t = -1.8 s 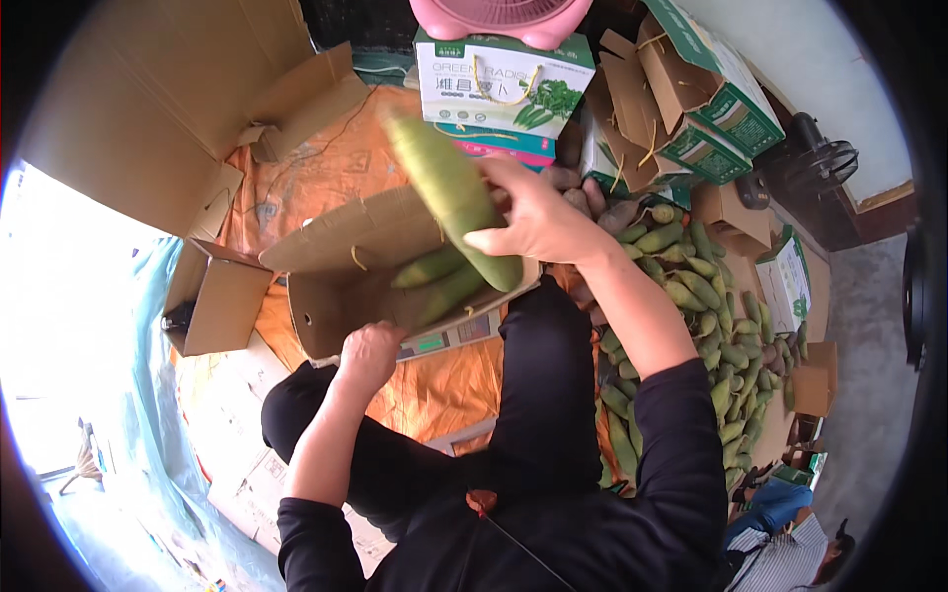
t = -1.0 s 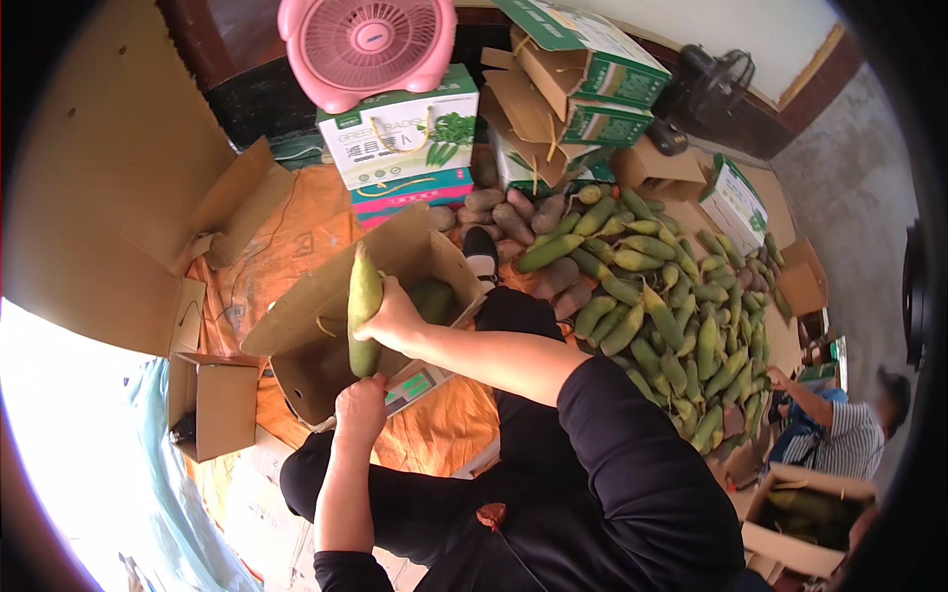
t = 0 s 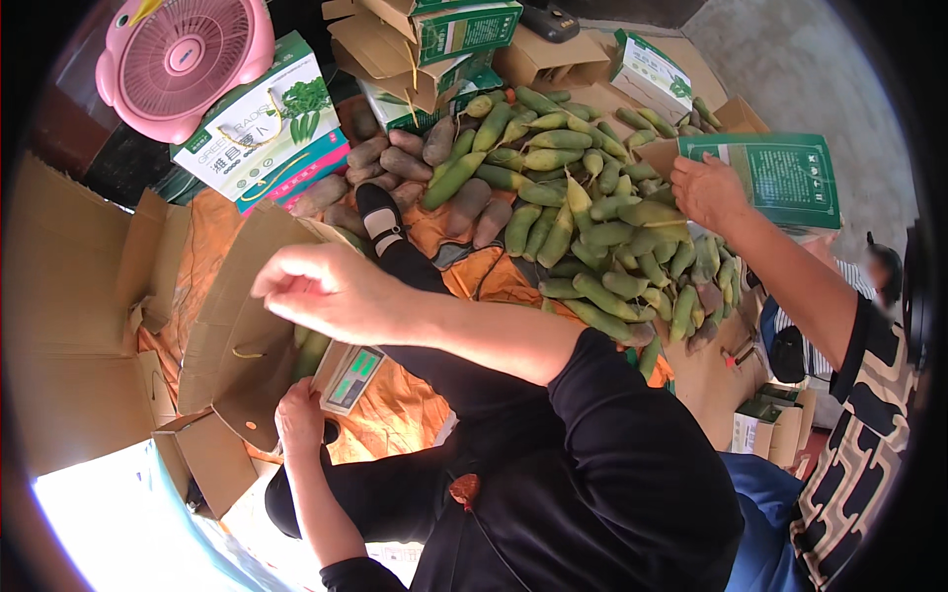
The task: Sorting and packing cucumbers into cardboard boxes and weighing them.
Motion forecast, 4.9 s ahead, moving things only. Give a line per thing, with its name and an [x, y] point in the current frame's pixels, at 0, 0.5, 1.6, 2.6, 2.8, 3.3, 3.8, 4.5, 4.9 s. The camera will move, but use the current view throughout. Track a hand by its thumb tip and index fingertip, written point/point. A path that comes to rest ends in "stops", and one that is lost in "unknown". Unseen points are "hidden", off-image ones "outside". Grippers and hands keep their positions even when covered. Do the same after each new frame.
green radish with a long curly root: hidden [527, 221] [527, 221] [528, 218] [540, 205] [376, 155] [275, 351] [284, 343] [284, 343]
right hand: [274, 305]/[267, 298] [446, 258]/[442, 254] [499, 259]/[496, 255] [510, 258]/[508, 256] [543, 196]/[537, 191] [478, 101]/[454, 100] [247, 312]/[245, 294] [550, 291]/[554, 290] [584, 245]/[582, 236]

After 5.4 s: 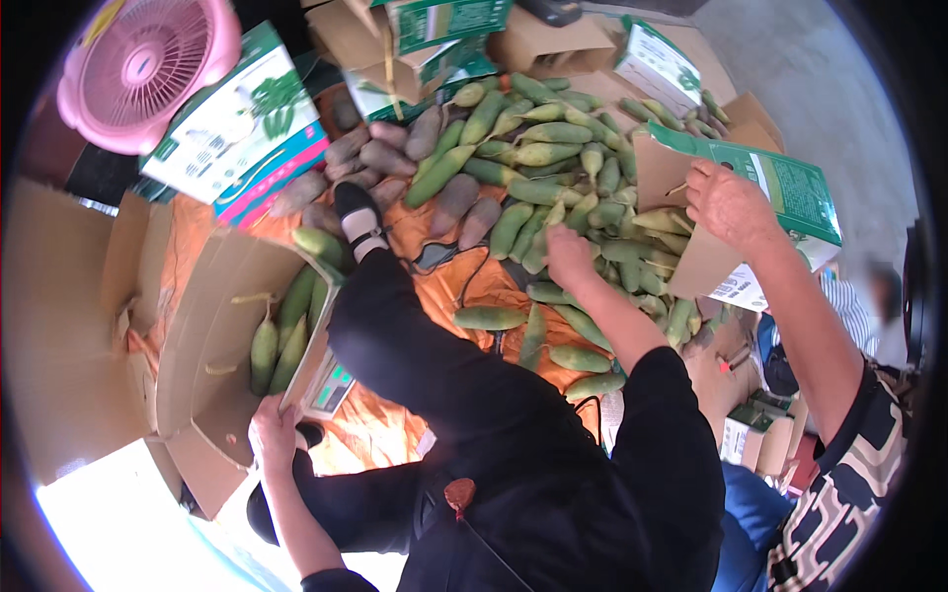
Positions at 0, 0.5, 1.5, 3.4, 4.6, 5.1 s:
blunt green radish: [542, 240] [524, 192] [297, 354] stops
plump yellow-green radish: hidden hidden hidden hidden [261, 296] [274, 361]
left hand: [290, 410]/[286, 395] [302, 402]/[298, 388] [297, 404]/[290, 388] [281, 393]/[276, 386] [297, 420]/[283, 407] [290, 417]/[279, 405]
right hand: [554, 260]/[554, 237] [533, 202]/[539, 159] [407, 220]/[406, 200] [509, 297]/[521, 269] [294, 300]/[260, 267] [259, 268]/[249, 237]

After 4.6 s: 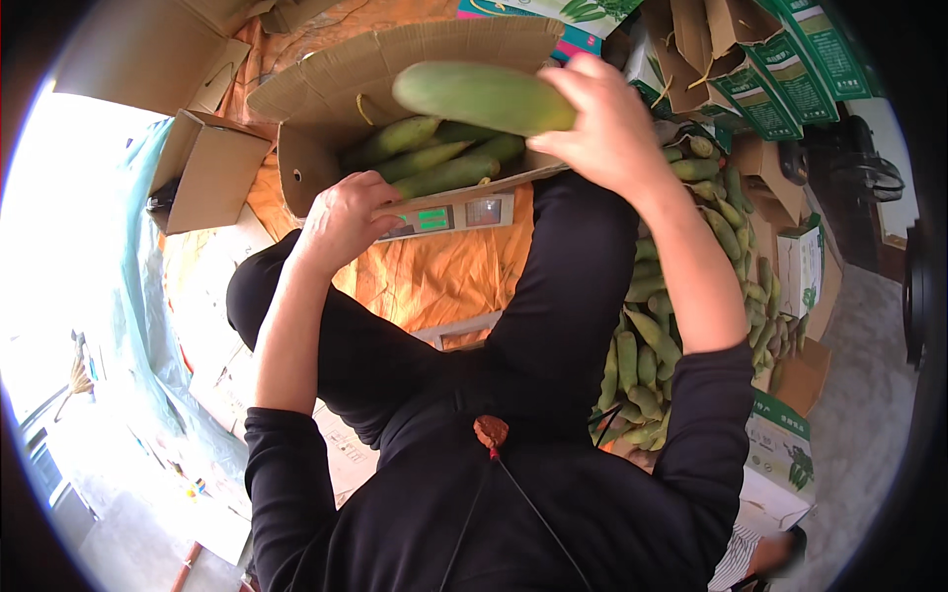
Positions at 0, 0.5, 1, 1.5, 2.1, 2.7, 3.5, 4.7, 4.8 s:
plump yellow-green radish: [481, 98] [404, 157] stops
tapered green radish with a thin root: hidden hidden hidden hidden hidden [650, 261] [483, 75] [474, 124] [474, 124]
left hand: [394, 222]/[393, 198] [391, 213]/[391, 193] [386, 202]/[390, 186] [387, 193]/[390, 178] [403, 192]/[398, 179] [406, 202]/[399, 185] [405, 215]/[403, 188] [374, 161]/[371, 140] [331, 139]/[316, 106]
right hand: [547, 136]/[550, 83] [566, 86]/[573, 58] [594, 283]/[597, 286] [585, 333]/[595, 338] [580, 326]/[597, 338] [645, 262]/[667, 256] [485, 98]/[495, 47] [581, 103]/[585, 90] [575, 106]/[581, 88]

